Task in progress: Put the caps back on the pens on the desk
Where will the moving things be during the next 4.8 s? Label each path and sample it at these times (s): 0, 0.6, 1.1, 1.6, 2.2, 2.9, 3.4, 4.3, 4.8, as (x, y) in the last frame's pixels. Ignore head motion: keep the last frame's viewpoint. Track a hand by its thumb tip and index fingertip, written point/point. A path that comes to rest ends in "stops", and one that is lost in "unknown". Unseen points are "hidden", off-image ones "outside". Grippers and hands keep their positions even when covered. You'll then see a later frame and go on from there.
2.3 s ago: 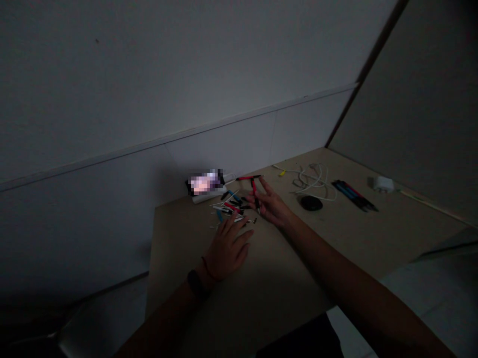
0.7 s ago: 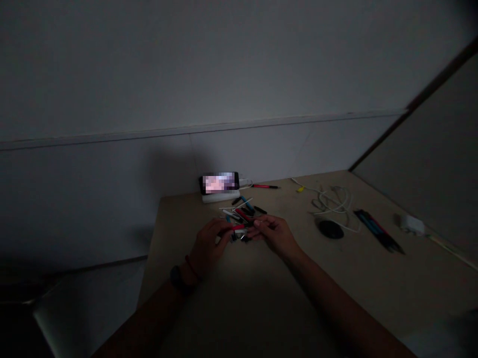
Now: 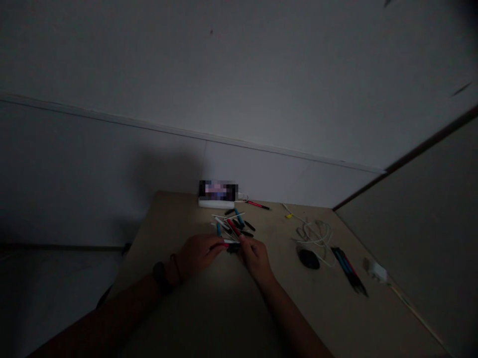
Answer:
left hand: (224, 247)/(224, 249) (223, 245)/(219, 254) (226, 252)/(220, 255) (226, 252)/(219, 256) (226, 252)/(220, 256) (225, 251)/(220, 258) (224, 248)/(219, 260) (225, 247)/(221, 255) (224, 245)/(219, 252)

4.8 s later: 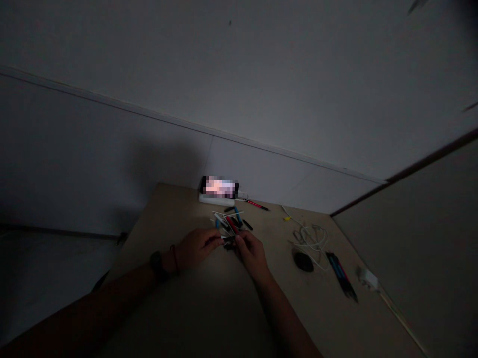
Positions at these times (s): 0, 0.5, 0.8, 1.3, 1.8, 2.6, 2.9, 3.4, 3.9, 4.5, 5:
red pen with black grip: (222, 240) (219, 240) (221, 240) (221, 240) (215, 240) (222, 244) (221, 243) (222, 242) (223, 253) (222, 243) (221, 245)
left hand: (223, 242)/(217, 249) (224, 245)/(220, 241) (223, 245)/(219, 247) (223, 244)/(215, 252) (222, 241)/(216, 250) (225, 250)/(224, 250) (225, 248)/(228, 249) (224, 245)/(220, 254) (229, 245)/(221, 263) (227, 248)/(221, 249) (226, 249)/(222, 255)
right hand: (236, 237)/(236, 246) (235, 238)/(233, 236) (236, 237)/(240, 251) (236, 236)/(237, 253) (243, 229)/(242, 240) (233, 240)/(237, 255) (231, 240)/(234, 257) (231, 240)/(228, 255) (235, 244)/(233, 260) (234, 239)/(235, 253) (229, 240)/(230, 254)

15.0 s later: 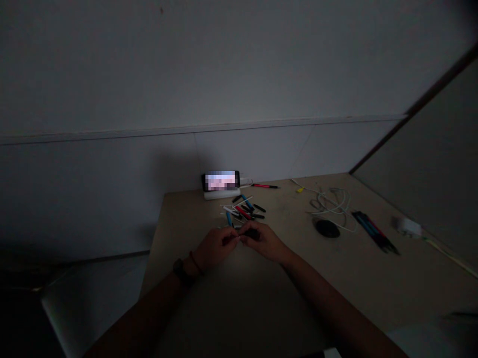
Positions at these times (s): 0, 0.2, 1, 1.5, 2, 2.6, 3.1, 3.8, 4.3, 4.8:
red pen with black grip: (248, 233) (249, 233) (250, 232) (256, 229) (263, 223) (266, 212) (262, 212) (263, 216) (257, 230) (255, 217)
white pen refill: (238, 238) (237, 238) (238, 237) (240, 234) (242, 232) (235, 219) (235, 219) (239, 221) (237, 225) (242, 230)
left hand: (238, 241)/(238, 245) (238, 241)/(237, 245) (237, 241)/(236, 246) (236, 240)/(235, 245) (235, 238)/(233, 244) (233, 228)/(229, 235) (233, 227)/(229, 233) (235, 229)/(233, 238) (235, 231)/(231, 242) (225, 221)/(228, 229)
right hand: (240, 239)/(241, 238) (241, 239)/(241, 236) (244, 240)/(243, 237) (246, 235)/(246, 235) (254, 226)/(255, 226) (267, 215)/(259, 205) (261, 211)/(259, 207) (256, 218)/(252, 209) (248, 231)/(240, 220) (253, 220)/(251, 206)

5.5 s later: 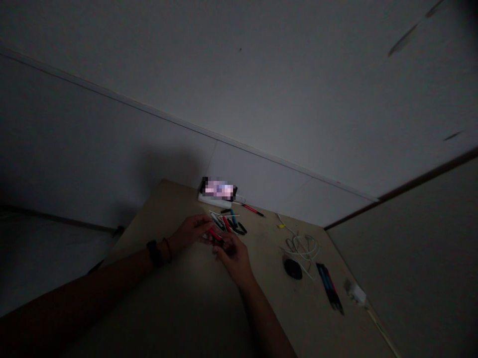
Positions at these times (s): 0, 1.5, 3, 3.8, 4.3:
red pen with black grip: (217, 239) (224, 238) (257, 215) (252, 216) (251, 221)
left hand: (216, 225)/(214, 229) (219, 245)/(214, 252) (205, 225)/(210, 224) (188, 247)/(190, 248) (177, 281)/(182, 279)
right hand: (214, 248)/(216, 236) (238, 232)/(244, 235) (255, 221)/(257, 217) (256, 221)/(259, 218) (259, 231)/(259, 227)

